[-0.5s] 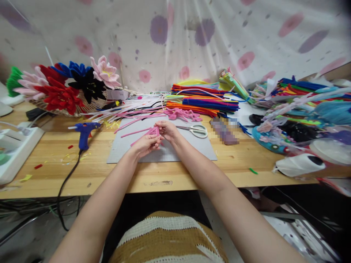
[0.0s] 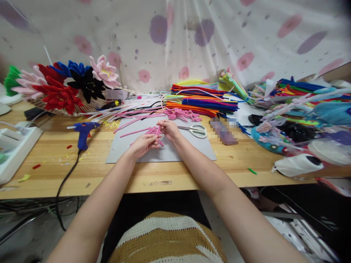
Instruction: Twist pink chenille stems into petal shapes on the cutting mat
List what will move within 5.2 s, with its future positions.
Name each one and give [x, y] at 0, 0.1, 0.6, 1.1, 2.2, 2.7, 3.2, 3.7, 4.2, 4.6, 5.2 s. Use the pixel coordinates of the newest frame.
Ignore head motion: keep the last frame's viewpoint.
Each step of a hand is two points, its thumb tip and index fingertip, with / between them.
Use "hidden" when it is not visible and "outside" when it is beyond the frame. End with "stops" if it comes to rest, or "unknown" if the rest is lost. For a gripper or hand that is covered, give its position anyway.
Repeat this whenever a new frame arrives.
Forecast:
short pink chenille stem: [159, 132] [158, 132] [165, 136] hidden hidden hidden hidden hidden [167, 137] [165, 136] [173, 137]
short pink chenille stem: hidden hidden [148, 133] [146, 129] [151, 127] [153, 129] [157, 132] [157, 129] [159, 130] stops
left hand: [158, 137]/[162, 137] [159, 138]/[161, 139] [144, 137]/[142, 138] [141, 127]/[143, 127] [159, 132]/[157, 132] [160, 136]/[159, 136] [160, 136]/[162, 134] [161, 134]/[161, 133] [141, 130]/[142, 128] [133, 135]/[135, 132] [133, 135]/[135, 132]
right hand: [158, 123]/[159, 124] [157, 123]/[158, 125] [161, 133]/[160, 131] [151, 126]/[152, 127] [149, 126]/[155, 126] [153, 122]/[149, 125] [153, 120]/[155, 125] [153, 117]/[155, 121] [162, 130]/[166, 133] [169, 139]/[171, 141] [168, 135]/[169, 131]

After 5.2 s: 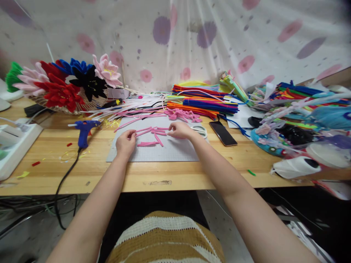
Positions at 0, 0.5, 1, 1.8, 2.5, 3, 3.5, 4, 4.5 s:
short pink chenille stem: [144, 133] [145, 134] [149, 135] [152, 134] [135, 120] [133, 116] stops
folded pink chenille stem: [148, 144] [148, 144] [148, 144] [148, 144] [148, 144] [148, 144] [145, 144] [149, 141] [154, 132]
folded pink chenille stem: [159, 140] [159, 140] [159, 140] [159, 140] [160, 140] [163, 121] [173, 129] hidden hidden
left hand: [134, 134]/[136, 132] [135, 135]/[136, 132] [141, 138]/[142, 137] [143, 136]/[141, 134] [129, 130]/[128, 132] stops
right hand: [169, 135]/[170, 131] [171, 133]/[170, 132] [180, 133]/[179, 132] [178, 130]/[174, 121] [157, 138]/[156, 123] [165, 125]/[160, 121] [148, 145]/[147, 140] [150, 136]/[148, 136] [161, 134]/[157, 133]

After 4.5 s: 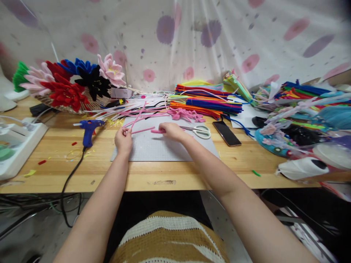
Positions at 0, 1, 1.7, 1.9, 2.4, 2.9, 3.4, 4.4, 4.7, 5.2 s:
short pink chenille stem: [138, 116] [150, 128] [153, 128] [152, 121] [156, 128] [157, 127] [158, 127] [160, 132] stops
left hand: [130, 129]/[130, 131] [144, 132]/[143, 133] [151, 127]/[150, 128] [146, 125]/[142, 115] [159, 131]/[158, 133] [161, 134]/[158, 134] [162, 135]/[160, 135] [164, 140]/[162, 140] [164, 138]/[163, 139] [164, 137]/[164, 138]
right hand: [164, 133]/[160, 132] [159, 128]/[160, 128] [154, 125]/[157, 128] [158, 128]/[161, 129] [155, 119]/[160, 123] [156, 119]/[160, 123] [160, 120]/[161, 123] [156, 123]/[161, 126] [159, 121]/[162, 125] [161, 121]/[164, 125]

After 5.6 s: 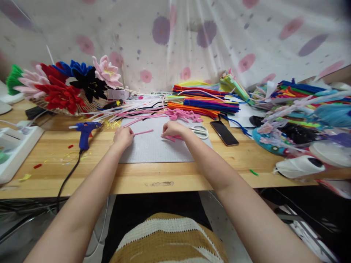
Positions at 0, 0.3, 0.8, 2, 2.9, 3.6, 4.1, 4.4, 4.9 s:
short pink chenille stem: [140, 132] [145, 130] [150, 123] [158, 131] [168, 137] hidden hidden hidden hidden
long pink chenille stem: [138, 120] [138, 120] [138, 120] [138, 120] [138, 120] [142, 118] [150, 109] [153, 129] [154, 124]
left hand: [134, 134]/[133, 134] [139, 131]/[139, 131] [147, 129]/[148, 131] [158, 136]/[160, 136] [148, 129]/[148, 130] [131, 122]/[131, 122] [140, 119]/[144, 122] [154, 123]/[158, 126] [155, 124]/[159, 130]
right hand: [163, 136]/[165, 134] [156, 129]/[155, 124] [152, 123]/[155, 126] [156, 121]/[153, 126] [162, 131]/[164, 132] [167, 129]/[166, 124] [157, 111]/[158, 117] [151, 118]/[154, 122] [152, 121]/[155, 123]

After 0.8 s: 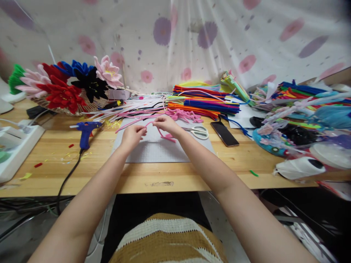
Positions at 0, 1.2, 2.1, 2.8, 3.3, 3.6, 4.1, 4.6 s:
short pink chenille stem: [150, 123] [158, 131] [169, 137] hidden hidden hidden hidden hidden
long pink chenille stem: [138, 121] [138, 121] [138, 121] [142, 118] [150, 109] [153, 129] [155, 124] [158, 133]
left hand: [147, 129]/[148, 131] [159, 136]/[160, 136] [149, 129]/[148, 130] [131, 122]/[132, 122] [140, 119]/[144, 122] [154, 124]/[158, 126] [156, 124]/[159, 130] [163, 137]/[168, 138]
right hand: [152, 124]/[155, 126] [156, 121]/[154, 126] [162, 131]/[165, 132] [167, 129]/[167, 124] [157, 111]/[158, 117] [152, 118]/[154, 122] [153, 121]/[155, 123] [157, 117]/[155, 123]

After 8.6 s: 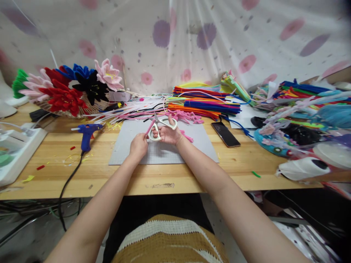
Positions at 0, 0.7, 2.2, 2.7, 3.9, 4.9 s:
white-handled scissors: [159, 127] [176, 125] [193, 129] stops
long pink chenille stem: [150, 127] [139, 125] [155, 136] [155, 138] [158, 135] [155, 135]
left hand: [145, 136]/[148, 138] [137, 131]/[139, 132] [156, 133]/[160, 134] [161, 134]/[160, 136] [163, 142]/[161, 141] [158, 142]/[154, 137]
right hand: [166, 116]/[155, 127] [172, 127]/[175, 128] [152, 126]/[154, 128] [153, 129]/[157, 130] [158, 128]/[159, 130] [158, 128]/[160, 131]

